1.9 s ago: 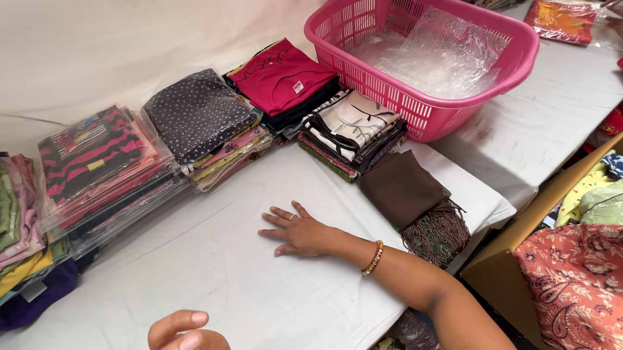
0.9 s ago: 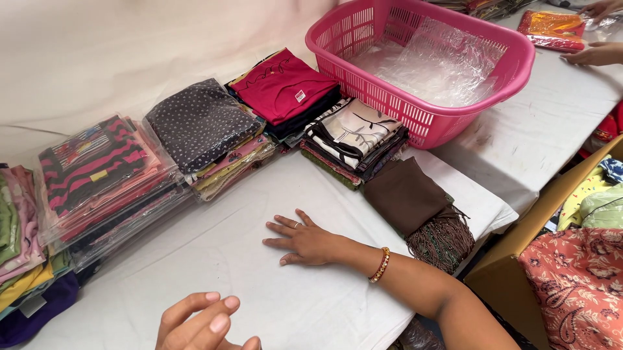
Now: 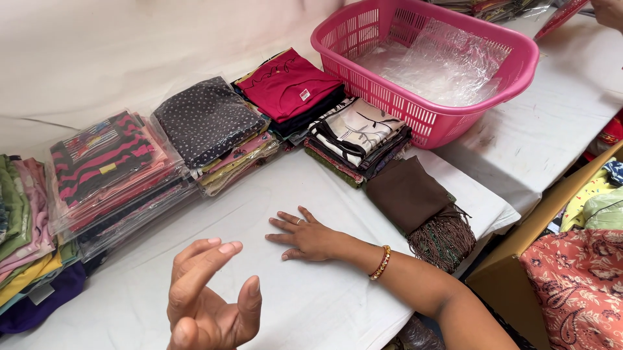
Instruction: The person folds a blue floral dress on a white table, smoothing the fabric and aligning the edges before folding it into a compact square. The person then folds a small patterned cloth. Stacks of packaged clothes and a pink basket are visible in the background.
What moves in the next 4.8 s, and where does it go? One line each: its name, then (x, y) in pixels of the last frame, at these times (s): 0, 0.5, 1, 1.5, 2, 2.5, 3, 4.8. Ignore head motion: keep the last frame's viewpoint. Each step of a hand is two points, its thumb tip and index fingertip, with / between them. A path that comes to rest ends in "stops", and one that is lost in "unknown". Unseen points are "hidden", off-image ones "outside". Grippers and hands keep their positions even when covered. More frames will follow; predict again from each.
left hand: (256, 273)/(194, 302) (240, 235)/(154, 217) (232, 259)/(113, 231) (233, 276)/(106, 325) (265, 241)/(222, 276) (225, 218)/(193, 220) outside/(105, 322) unknown
right hand: (283, 260)/(267, 237) (282, 261)/(267, 238) (282, 261)/(268, 238) (282, 260)/(267, 238) (283, 262)/(269, 241) (280, 262)/(265, 238) (304, 220)/(307, 192) (243, 321)/(224, 292)

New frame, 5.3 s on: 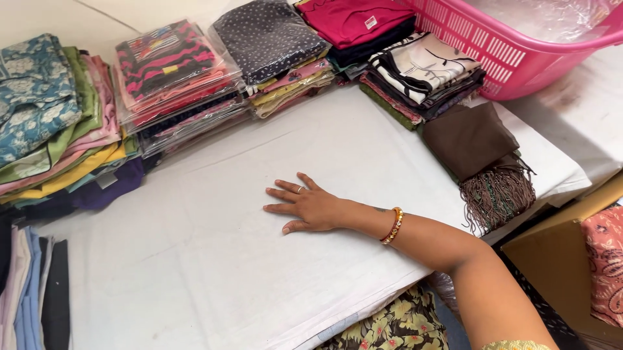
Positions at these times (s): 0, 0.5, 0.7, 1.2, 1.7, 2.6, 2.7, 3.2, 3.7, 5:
small multicolored patterned cloth: hidden hidden (106, 255) (286, 178) (284, 186) (259, 185) (266, 187) (265, 193) (263, 193) (254, 165)
right hand: (284, 232)/(266, 208) (283, 235)/(265, 212) (286, 224)/(272, 208) (304, 174)/(290, 168) (310, 175)/(294, 148) (316, 163)/(312, 162) (324, 168)/(323, 168) (281, 155)/(283, 153) (274, 158)/(274, 153) (272, 139)/(276, 135)

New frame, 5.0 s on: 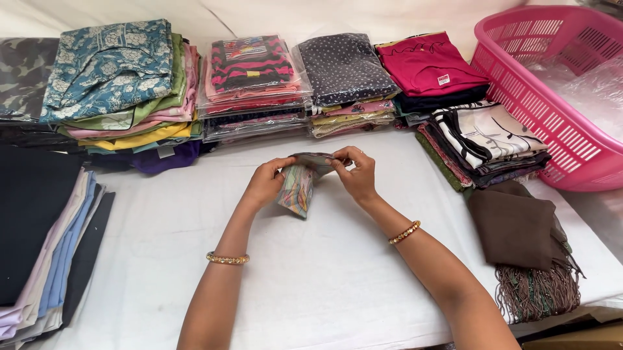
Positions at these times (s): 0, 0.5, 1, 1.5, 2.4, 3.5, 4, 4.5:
small multicolored patterned cloth: (303, 179) (310, 167) (312, 169) (307, 175) (307, 176) (309, 176) (316, 177) (316, 176)
left hand: (284, 177)/(296, 160) (302, 166)/(300, 145) (301, 175)/(297, 151) (298, 176)/(297, 169) (291, 173)/(285, 158) (303, 187)/(305, 168) (307, 163)/(306, 154) (313, 180)/(311, 160)
right hand: (327, 161)/(332, 158) (309, 181)/(317, 176) (332, 159)/(331, 144) (330, 175)/(325, 159) (331, 165)/(325, 162) (325, 179)/(314, 163) (332, 180)/(321, 163) (330, 180)/(320, 161)

